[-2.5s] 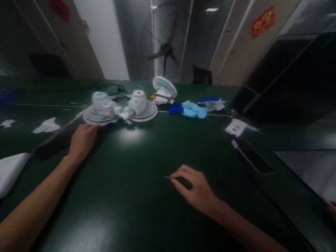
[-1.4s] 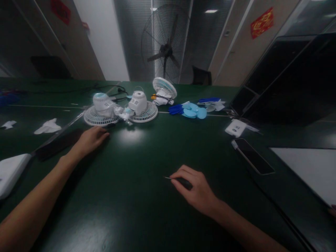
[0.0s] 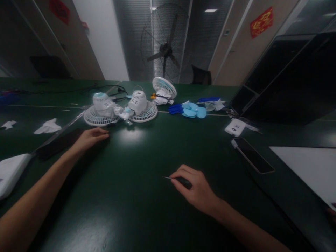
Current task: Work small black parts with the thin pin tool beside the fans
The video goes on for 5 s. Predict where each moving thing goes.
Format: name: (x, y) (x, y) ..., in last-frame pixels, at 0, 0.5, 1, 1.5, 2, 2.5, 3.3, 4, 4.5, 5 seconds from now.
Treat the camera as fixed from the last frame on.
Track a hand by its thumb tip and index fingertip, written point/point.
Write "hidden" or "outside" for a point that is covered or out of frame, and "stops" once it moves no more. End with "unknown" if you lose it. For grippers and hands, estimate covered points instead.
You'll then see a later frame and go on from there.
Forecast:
thin pin tool with black handle: (182, 181) (181, 181) (180, 183) (179, 182) (179, 183) (175, 182) (181, 179) stops
small black plastic part: (108, 135) (159, 174) (159, 176) (158, 176) (159, 176) (159, 177) (112, 135) (106, 134) stops
left hand: (108, 136)/(108, 134) (157, 177)/(166, 173) (158, 182)/(167, 172) (158, 183)/(167, 171) (159, 182)/(169, 170) (160, 184)/(169, 171) (109, 138)/(114, 133) (95, 130)/(94, 127) (98, 133)/(99, 127) (98, 135)/(99, 130)
right hand: (175, 180)/(171, 180) (174, 180)/(171, 180) (175, 183)/(170, 183) (172, 184)/(169, 183) (172, 183)/(169, 182) (168, 183)/(165, 182) (174, 179)/(170, 178) stops

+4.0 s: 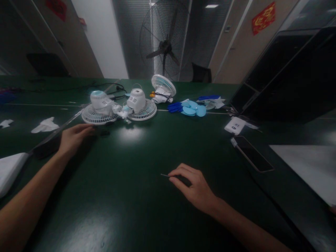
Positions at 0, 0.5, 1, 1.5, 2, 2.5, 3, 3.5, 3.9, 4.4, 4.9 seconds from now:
small black plastic part: (104, 133) (104, 133) (104, 133) (104, 133) (104, 133) (104, 133) (104, 133) (105, 133) (106, 135) (114, 134) (160, 173)
left hand: (92, 129)/(92, 126) (96, 132)/(97, 126) (96, 133)/(96, 128) (96, 132)/(98, 130) (95, 133)/(97, 128) (97, 130)/(98, 128) (103, 134)/(102, 130) (104, 133)/(103, 132) (105, 135)/(103, 134) (114, 137)/(116, 136) (157, 180)/(159, 179)

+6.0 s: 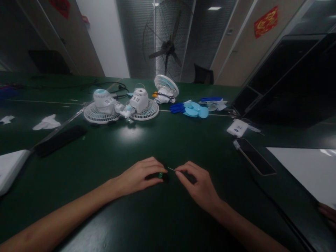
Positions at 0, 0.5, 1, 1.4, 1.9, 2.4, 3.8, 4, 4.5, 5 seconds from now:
thin pin tool with black handle: (185, 175) (185, 176) (185, 176) (186, 176) (185, 177) (185, 177) (178, 179) (181, 178) stops
small black plastic part: (163, 176) (114, 131) (105, 128) (105, 128) (105, 128) hidden (161, 175) (161, 176) (120, 135) (105, 129)
left hand: (162, 183)/(170, 176) (114, 133)/(114, 128) (98, 125)/(97, 122) (98, 126)/(94, 122) (106, 128)/(104, 124) unknown
right hand: (179, 173)/(175, 174) (179, 173)/(175, 175) (179, 174)/(175, 176) (179, 174)/(175, 176) (179, 174)/(176, 176) (179, 174)/(175, 176) (172, 180)/(168, 177) (174, 178)/(171, 177) stops

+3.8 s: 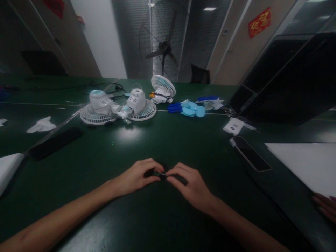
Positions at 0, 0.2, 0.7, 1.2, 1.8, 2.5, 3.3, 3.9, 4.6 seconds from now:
small black plastic part: (159, 174) (159, 175) (118, 136) (103, 130) (109, 132) (107, 131) (158, 179) (161, 180) (106, 129)
tiny green circuit piece: (113, 143) (113, 143) (113, 143) (113, 143) (113, 143) (132, 159) (158, 180) (154, 181) (150, 183)
left hand: (159, 180)/(164, 173) (160, 181)/(164, 176) (117, 137)/(117, 134) (101, 131)/(98, 126) (110, 134)/(108, 131) (107, 133)/(106, 131) (161, 188)/(159, 180) (162, 188)/(161, 181) (109, 133)/(107, 127)

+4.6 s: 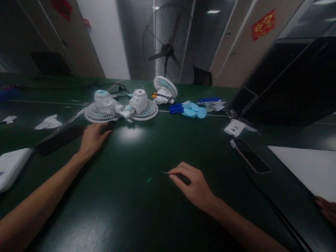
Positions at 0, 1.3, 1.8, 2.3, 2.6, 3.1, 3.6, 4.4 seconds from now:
small black plastic part: (109, 128) (107, 128) (107, 129) (114, 134) (156, 170) (158, 172) stops
left hand: (111, 131)/(110, 126) (110, 130)/(107, 128) (108, 130)/(105, 128) (115, 134)/(113, 133) (157, 172)/(160, 169) (158, 178)/(164, 172) (156, 179)/(164, 168) (155, 180)/(163, 177)

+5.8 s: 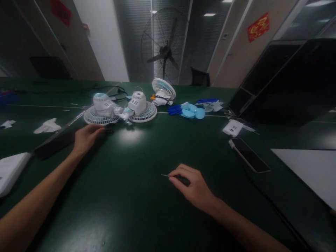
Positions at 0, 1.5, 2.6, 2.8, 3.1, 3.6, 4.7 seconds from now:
small black plastic part: hidden hidden (157, 169) (159, 170) (157, 170) (160, 173) (109, 129)

